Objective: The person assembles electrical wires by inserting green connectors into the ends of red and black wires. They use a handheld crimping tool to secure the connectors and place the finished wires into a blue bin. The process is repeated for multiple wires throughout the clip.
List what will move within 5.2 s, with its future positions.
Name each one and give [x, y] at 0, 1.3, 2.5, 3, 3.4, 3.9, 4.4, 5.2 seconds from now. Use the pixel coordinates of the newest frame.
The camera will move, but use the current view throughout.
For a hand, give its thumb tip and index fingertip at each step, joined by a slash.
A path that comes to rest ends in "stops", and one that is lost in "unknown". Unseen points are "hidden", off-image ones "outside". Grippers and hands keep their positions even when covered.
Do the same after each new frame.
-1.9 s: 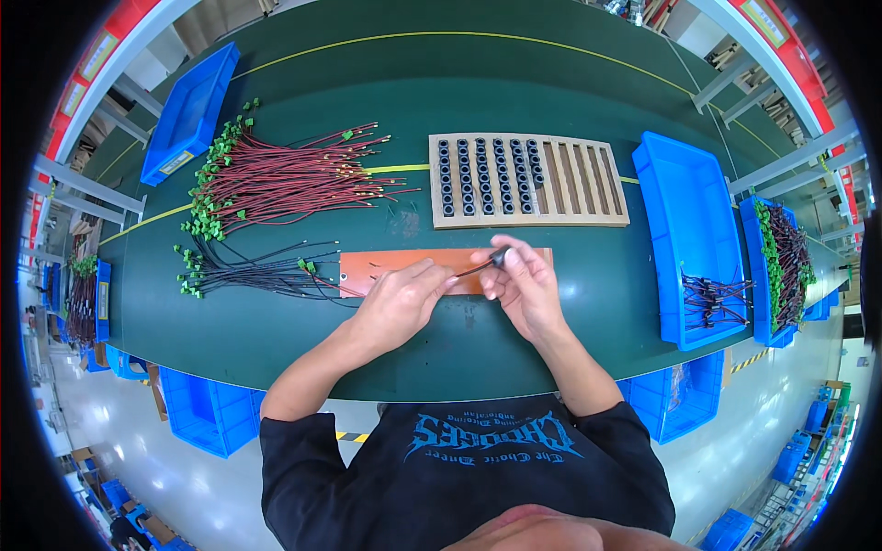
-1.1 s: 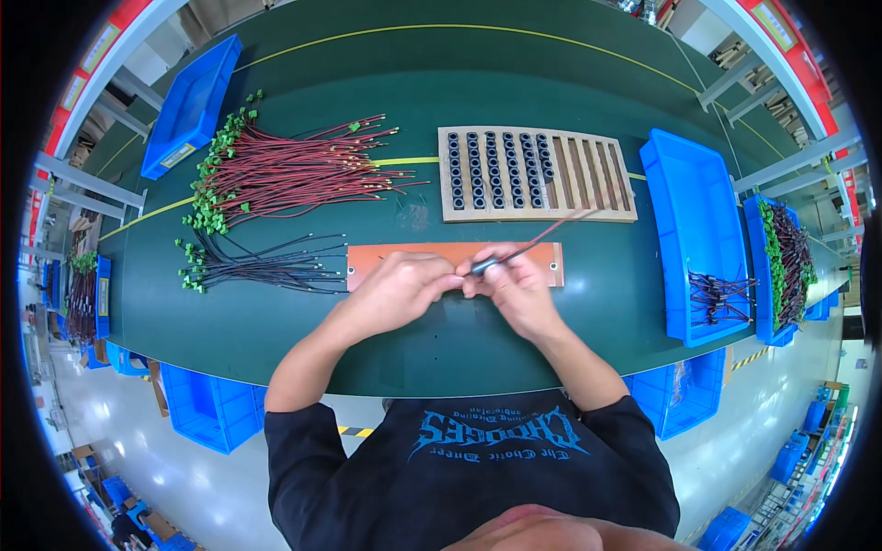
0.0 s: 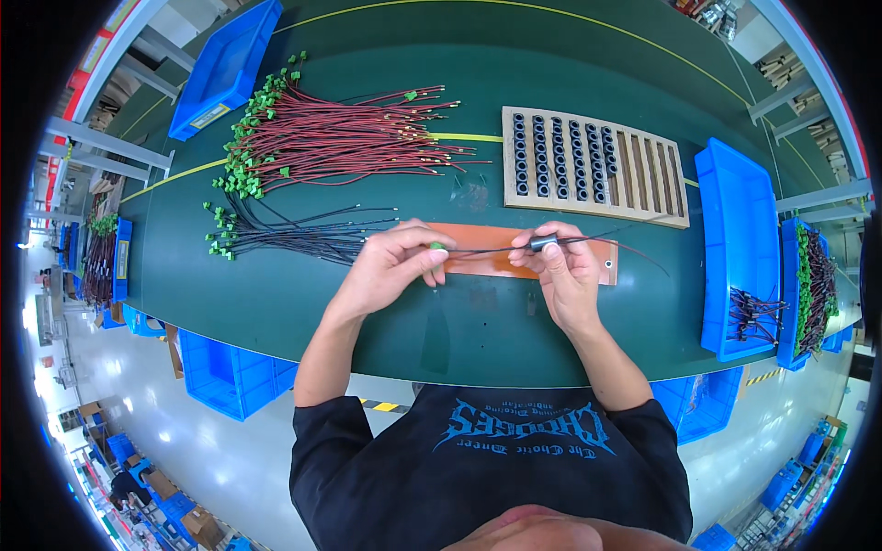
black cylindrical ferrite core: [543, 242] [513, 240] [514, 250] [513, 249] [505, 252] [493, 249] [499, 250] [537, 241]
red and black wire pair with green connectors: [558, 241] [537, 242] [533, 250] [535, 251] [532, 255] [491, 232] [484, 227] [541, 219]
left hand: [443, 255]/[455, 243] [417, 254]/[422, 237] [425, 259]/[425, 247] [427, 256]/[427, 244] [429, 256]/[428, 235] [478, 272]/[510, 254] [428, 181]/[438, 162] [494, 214]/[499, 204]
right hand: [544, 250]/[535, 234] [512, 246]/[506, 231] [506, 254]/[512, 241] [506, 254]/[505, 240] [502, 256]/[491, 235] [487, 256]/[487, 241] [486, 252]/[481, 241] [537, 239]/[543, 232]

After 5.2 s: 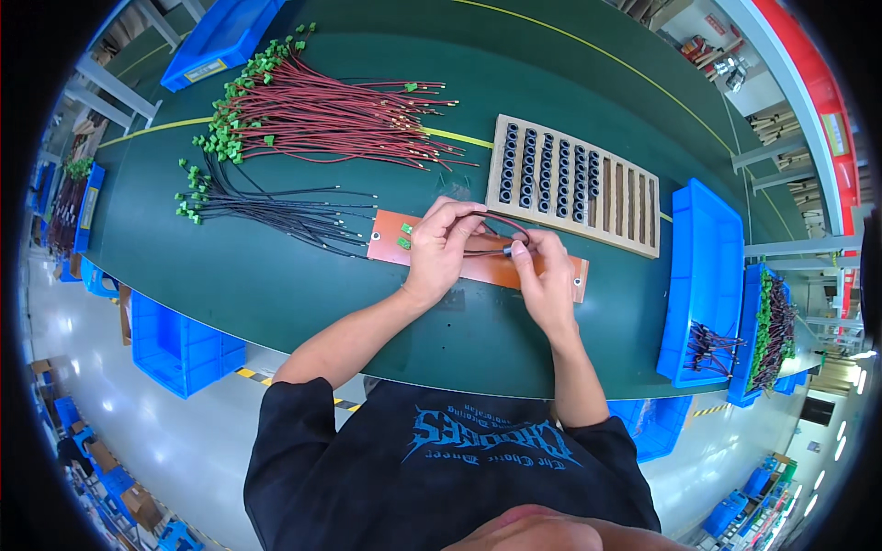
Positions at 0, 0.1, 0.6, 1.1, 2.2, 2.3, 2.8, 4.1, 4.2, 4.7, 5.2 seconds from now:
black cylindrical ferrite core: [511, 249] [515, 248] [519, 243] [519, 246] [518, 244] [517, 245] [512, 246] [492, 258] [489, 264] [509, 259] [503, 259]
red and black wire pair with green connectors: [518, 229] [521, 227] [518, 227] [509, 246] [509, 257] [508, 260] [504, 248] [487, 262] [485, 269] [496, 256] [495, 257]
left hand: [472, 217]/[479, 208] [475, 218]/[482, 207] [486, 229]/[486, 221] [482, 250]/[482, 248] [485, 257]/[485, 258] [486, 261]/[484, 261] [495, 253]/[490, 250] [499, 271]/[496, 245] [503, 272]/[507, 247] [519, 263]/[520, 270] [515, 264]/[514, 270]
right hand: [511, 248]/[518, 242] [520, 240]/[525, 238] [525, 238]/[534, 243] [525, 240]/[533, 243] [524, 239]/[535, 245] [524, 240]/[537, 246] [517, 252]/[528, 243] [545, 242]/[541, 239] [553, 244]/[548, 240] [533, 255]/[532, 247] [546, 247]/[537, 239]

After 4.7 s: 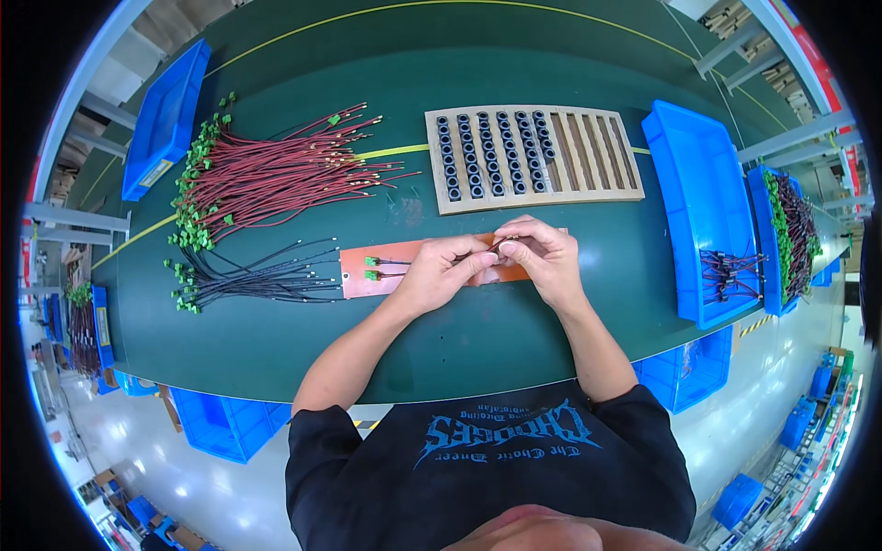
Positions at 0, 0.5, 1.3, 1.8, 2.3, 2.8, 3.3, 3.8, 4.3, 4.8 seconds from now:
red and black wire pair with green connectors: [466, 256] [465, 258] [489, 248] [489, 248] [489, 246] [491, 250] [472, 260] [475, 258] [471, 261] [468, 262]
left hand: [491, 256]/[496, 261] [489, 258]/[491, 263] [483, 254]/[491, 262] [482, 252]/[490, 265] [481, 250]/[487, 266] [480, 253]/[483, 274] [456, 255]/[457, 241] [453, 276]/[460, 267] [450, 270]/[464, 256] [467, 275]/[465, 260]
right hand: [503, 243]/[498, 236] [511, 231]/[500, 226] [506, 236]/[491, 229] [502, 240]/[490, 231] [507, 235]/[492, 220] [496, 243]/[486, 253] [511, 240]/[503, 243] [508, 245]/[504, 246] [508, 253]/[513, 249] [513, 250]/[519, 248]

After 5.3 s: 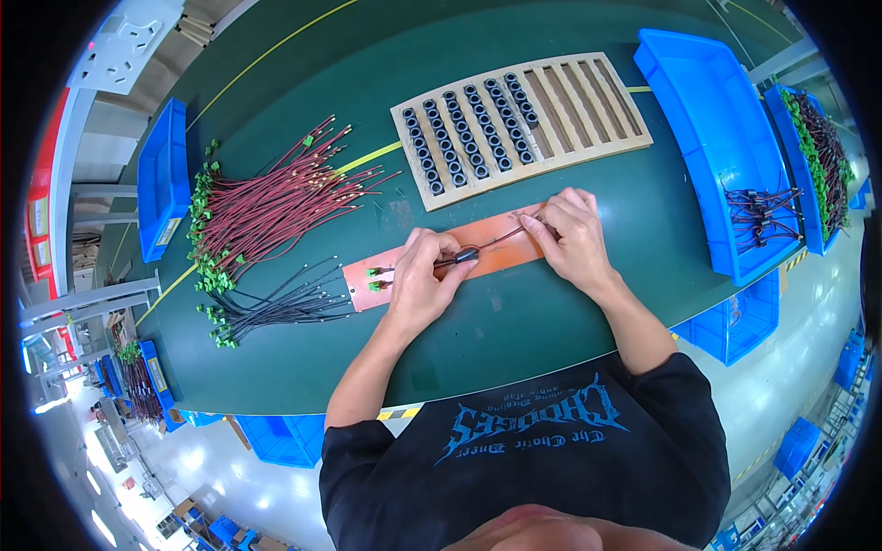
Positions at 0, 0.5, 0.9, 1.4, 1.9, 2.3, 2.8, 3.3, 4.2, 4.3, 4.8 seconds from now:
black cylindrical ferrite core: [466, 255] [471, 252] [480, 248] [483, 248] [480, 248] [489, 250] [489, 250] [483, 248] [481, 249] [481, 249] [434, 219]
red and black wire pair with green connectors: [467, 252] [472, 250] [480, 246] [482, 246] [479, 247] [488, 246] [476, 253] [485, 243] [475, 252] [477, 250] [440, 216]
left hand: [471, 263]/[454, 250] [474, 260]/[458, 244] [483, 258]/[475, 229] [487, 255]/[478, 230] [485, 258]/[473, 250] [524, 227]/[520, 218] [534, 230]/[524, 237] [476, 258]/[475, 236] [537, 236]/[522, 246] [536, 225]/[527, 236] [428, 180]/[467, 218]
right hand: [528, 221]/[532, 221] [535, 220]/[541, 220] [540, 218]/[545, 219] [541, 214]/[550, 218] [540, 216]/[549, 219] [541, 214]/[545, 212] [542, 220]/[548, 222] [540, 206]/[551, 215] [541, 217]/[549, 220] [542, 213]/[551, 217] [509, 114]/[487, 131]

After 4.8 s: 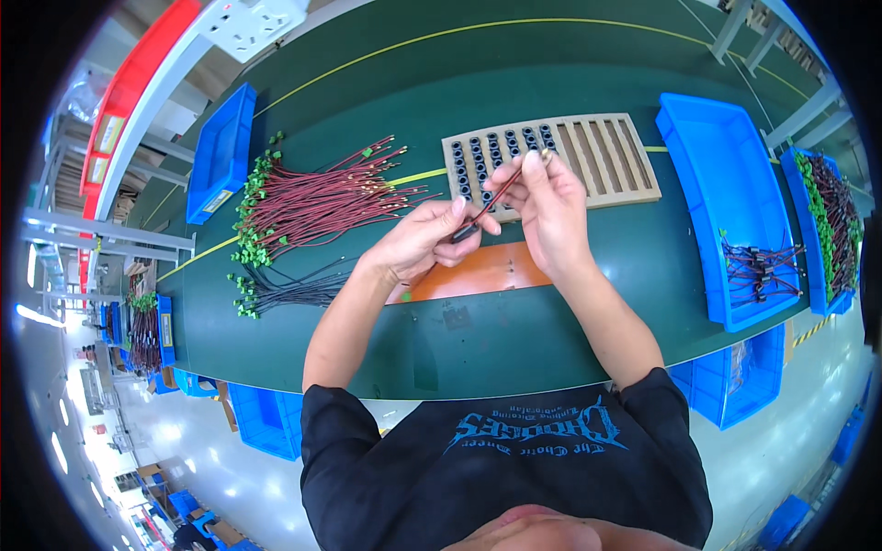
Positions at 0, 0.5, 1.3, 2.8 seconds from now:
black cylindrical ferrite core: [464, 231] [498, 220] [501, 224] [536, 170]
red and black wire pair with green connectors: [470, 226] [504, 214] [507, 212] [532, 181]
left hand: [466, 196]/[492, 234] [488, 179]/[513, 213] [514, 235]/[519, 213] [530, 249]/[533, 199]
right hand: [535, 153]/[517, 164] [519, 104]/[512, 125] [500, 120]/[501, 142] [555, 86]/[534, 94]

